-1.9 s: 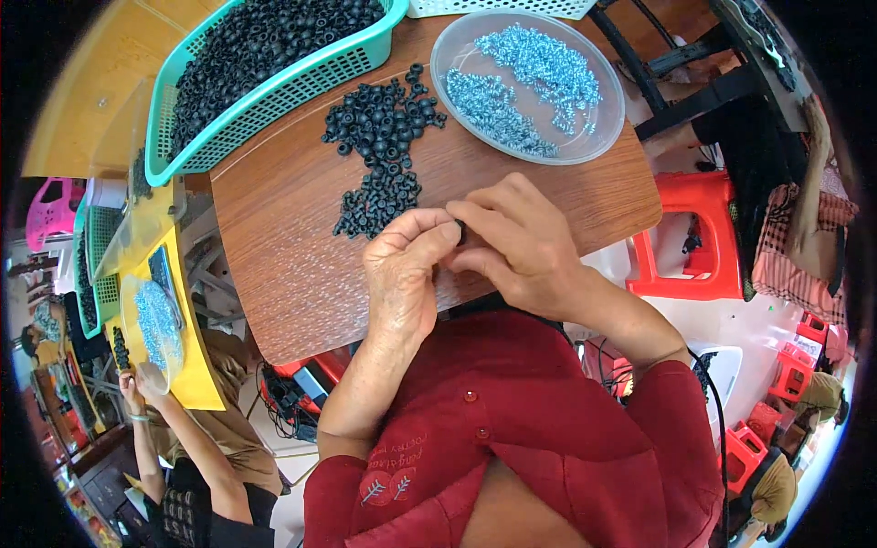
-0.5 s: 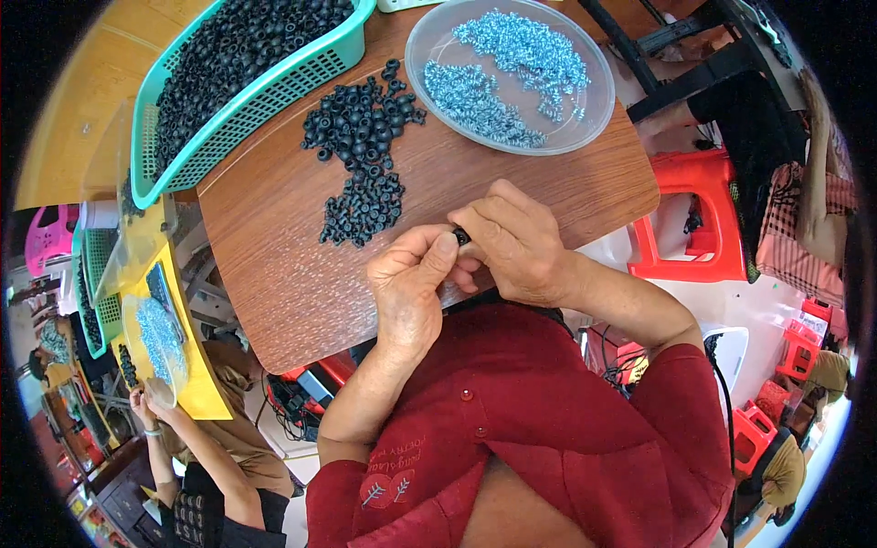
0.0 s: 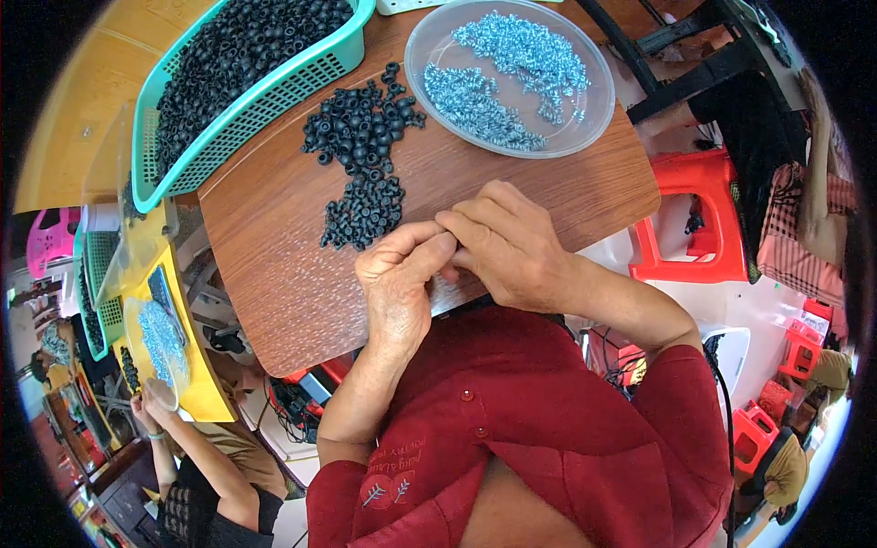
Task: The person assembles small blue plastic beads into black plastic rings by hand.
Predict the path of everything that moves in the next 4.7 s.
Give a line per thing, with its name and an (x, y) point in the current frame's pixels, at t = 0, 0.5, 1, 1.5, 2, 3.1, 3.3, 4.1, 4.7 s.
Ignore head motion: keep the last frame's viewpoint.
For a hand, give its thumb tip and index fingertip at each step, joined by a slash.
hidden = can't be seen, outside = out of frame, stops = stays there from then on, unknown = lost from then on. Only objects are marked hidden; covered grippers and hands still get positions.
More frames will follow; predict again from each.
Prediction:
black plastic ring: hidden hidden hidden hidden hidden (361, 196) (381, 213) (393, 229) (402, 237)
left hand: (443, 240)/(448, 231) (442, 248)/(459, 249) (456, 240)/(474, 254) (424, 248)/(440, 241) (301, 245)/(285, 227) (364, 214)/(351, 197) (384, 229)/(365, 207) (400, 245)/(387, 223) (399, 251)/(391, 229)
right hand: (460, 256)/(450, 217) (468, 272)/(472, 249) (489, 278)/(469, 235) (509, 103)/(520, 97) outside (436, 176)/(424, 157) (406, 214)/(396, 199) (419, 236)/(412, 219) (426, 234)/(423, 221)

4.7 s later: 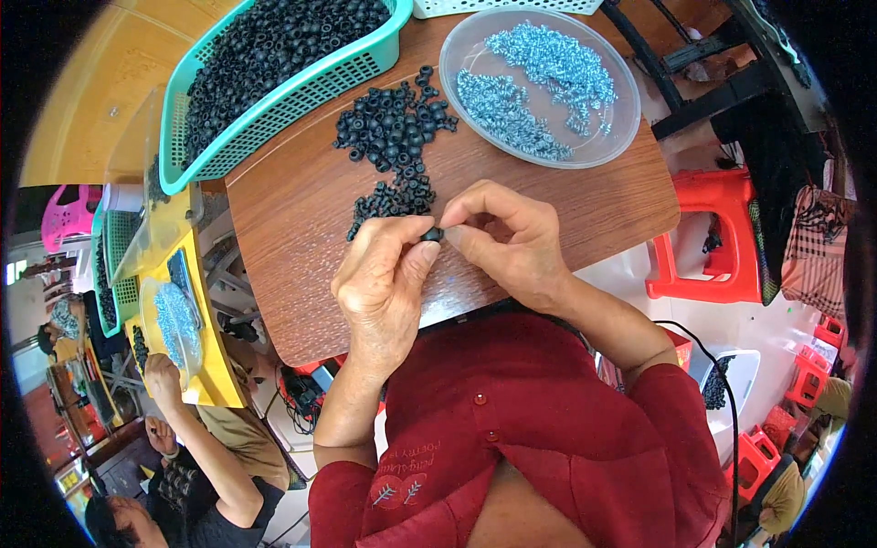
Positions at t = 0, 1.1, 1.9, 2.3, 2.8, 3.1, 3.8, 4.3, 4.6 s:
black plastic ring: (432, 236) (426, 228) (480, 225) (488, 224) (486, 224) (486, 224) (495, 214) (498, 233) (487, 222)
small blue bead: hidden hidden hidden hidden hidden hidden (526, 205) (502, 230) (488, 220)
left hand: (427, 249)/(421, 227) (429, 237)/(429, 219) (466, 225)/(483, 220) (474, 224)/(489, 220) (474, 225)/(490, 220) (475, 225)/(489, 218) (491, 221)/(489, 204) (497, 244)/(489, 223) (476, 227)/(482, 218)
right hand: (455, 235)/(453, 222) (479, 244)/(479, 226) (623, 122)/(622, 116) (610, 121)/(610, 119) (606, 120)/(607, 114) (599, 117)/(604, 112) (539, 209)/(540, 204) (510, 236)/(525, 247) (499, 226)/(520, 236)

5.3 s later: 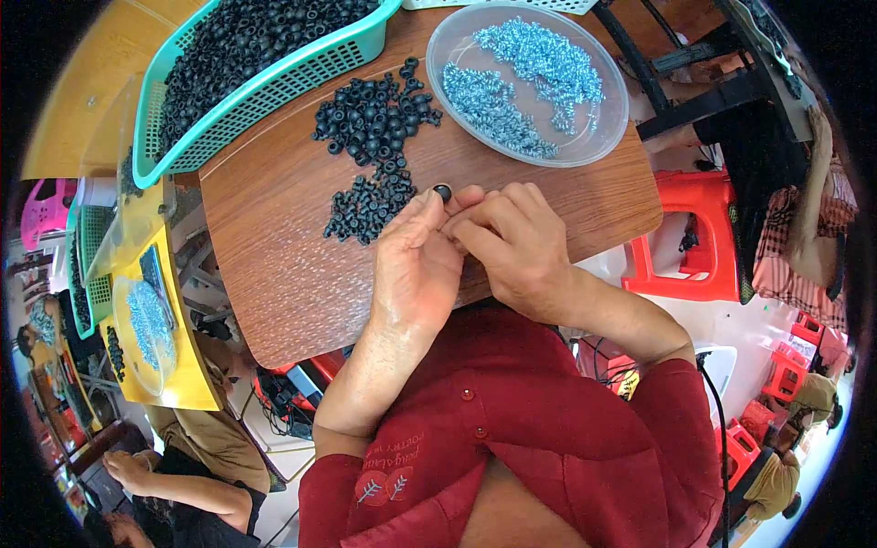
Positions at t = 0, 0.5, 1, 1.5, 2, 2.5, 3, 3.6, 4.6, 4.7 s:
black plastic ring: (441, 193) (452, 215) (451, 219) (453, 224) (457, 227) (459, 226) (461, 229) (466, 229) (477, 231) (477, 231)
left hand: (427, 198)/(442, 195) (441, 221)/(446, 209) (442, 225)/(446, 214) (444, 230)/(443, 214) (451, 236)/(450, 216) (457, 238)/(452, 213) (461, 239)/(456, 215) (462, 236)/(461, 218) (454, 231)/(466, 225) (454, 234)/(468, 228)
right hand: (475, 244)/(459, 231) (495, 231)/(490, 213) (481, 241)/(483, 222) (488, 245)/(485, 230) (496, 232)/(491, 215) (485, 233)/(479, 214) (478, 237)/(473, 220) (490, 239)/(473, 213) (480, 249)/(485, 212) (481, 249)/(487, 211)

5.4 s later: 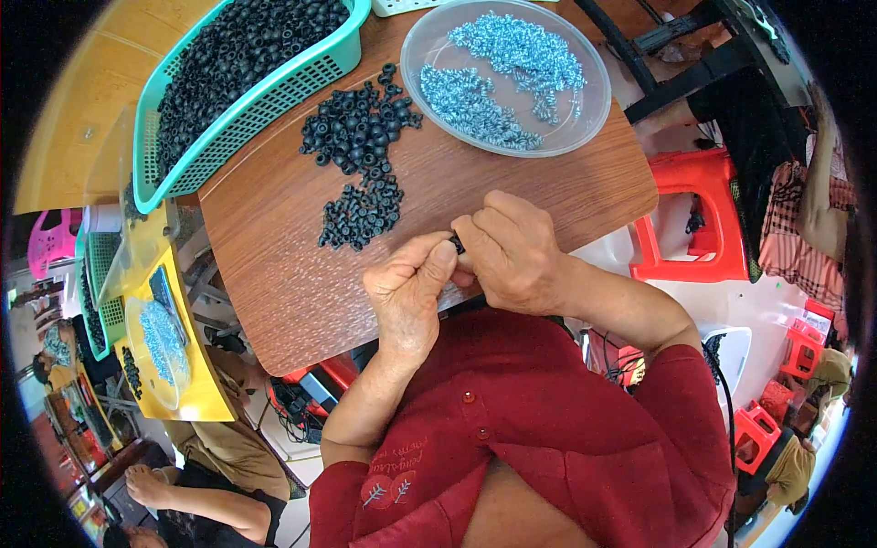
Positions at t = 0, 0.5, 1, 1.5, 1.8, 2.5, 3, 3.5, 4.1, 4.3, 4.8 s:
black plastic ring: (456, 244) (441, 237) (442, 238) (462, 223) outside hidden hidden hidden hidden hidden hidden
black plastic ring: hidden hidden hidden hidden hidden hidden hidden hidden (462, 222) (459, 216) (451, 202)
left hand: (447, 246)/(457, 241) (426, 239)/(438, 234) (439, 245)/(441, 233) (443, 239)/(441, 224) (355, 190)/(347, 172) (372, 176)/(363, 167) (380, 177)/(369, 173) (374, 175)/(354, 172) (460, 230)/(455, 206) (460, 224)/(458, 203) (449, 210)/(448, 191)
right hand: (467, 263)/(475, 250) (447, 247)/(443, 207) (459, 259)/(466, 249) (474, 237)/(467, 211) outside outside (515, 69)/(512, 57) (544, 94)/(540, 79) (523, 94)/(518, 92) (515, 84)/(515, 82) (512, 96)/(500, 98)

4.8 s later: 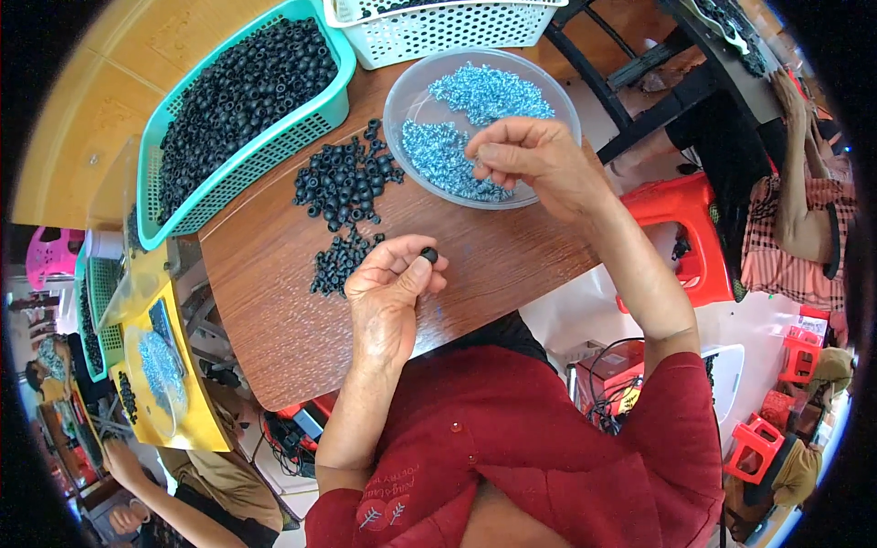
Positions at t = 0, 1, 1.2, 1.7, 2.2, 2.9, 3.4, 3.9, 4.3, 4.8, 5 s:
black plastic ring: (429, 255) (409, 274) (413, 277) (399, 298) (393, 302) (387, 290) (388, 297) (392, 286) (393, 289) (402, 295) (404, 294)
small blue bead: (474, 160) (410, 271) hidden hidden hidden hidden hidden hidden hidden hidden hidden
left hand: (426, 262)/(426, 244) (411, 288)/(399, 263) (412, 289)/(404, 265) (393, 303)/(392, 285) (389, 311)/(390, 295) (387, 299)/(383, 278) (382, 306)/(386, 285) (396, 296)/(382, 277) (393, 300)/(380, 278) (403, 305)/(396, 282) (404, 303)/(398, 279)
right hand: (481, 154)/(472, 155) (420, 270)/(415, 259) (423, 278)/(420, 266) (420, 301)/(401, 284) (379, 224)/(387, 216) (419, 291)/(406, 279) (426, 291)/(413, 280) (417, 303)/(411, 288) stops

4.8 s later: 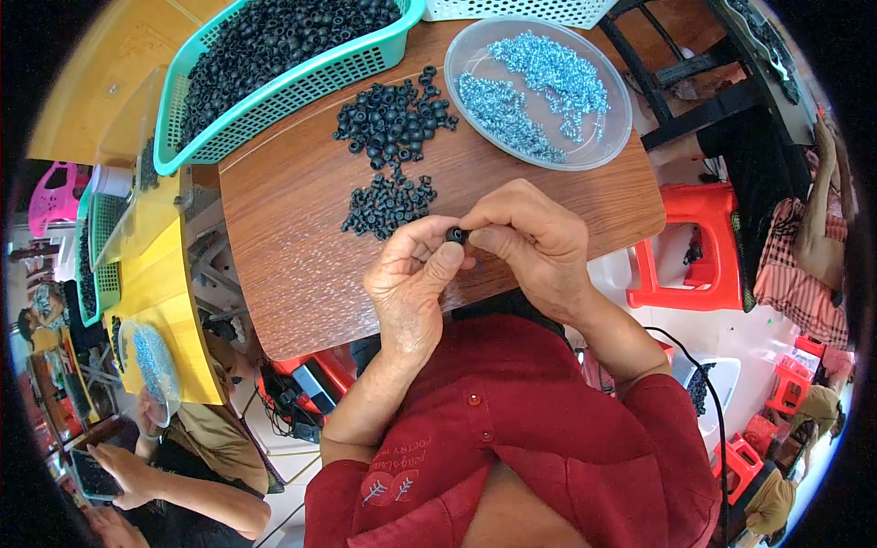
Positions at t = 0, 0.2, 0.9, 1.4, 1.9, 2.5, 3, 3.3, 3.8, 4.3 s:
black plastic ring: (456, 236) (458, 236) (464, 235) (471, 235) (476, 232) (483, 228) (485, 241) (494, 220) outside hidden
left hand: (455, 248)/(449, 223) (455, 247)/(451, 221) (463, 244)/(458, 221) (468, 243)/(467, 222) (470, 242)/(471, 234) (464, 227)/(478, 227) (473, 235)/(487, 240) (481, 229)/(493, 228) (437, 279)/(418, 290) (343, 187)/(336, 193)
right hand: (478, 239)/(475, 224) (477, 242)/(473, 228) (476, 237)/(470, 226) (483, 236)/(483, 225) (492, 249)/(483, 227) (486, 246)/(492, 212) (488, 254)/(489, 230) (498, 227)/(502, 195) outside (477, 67)/(469, 49)

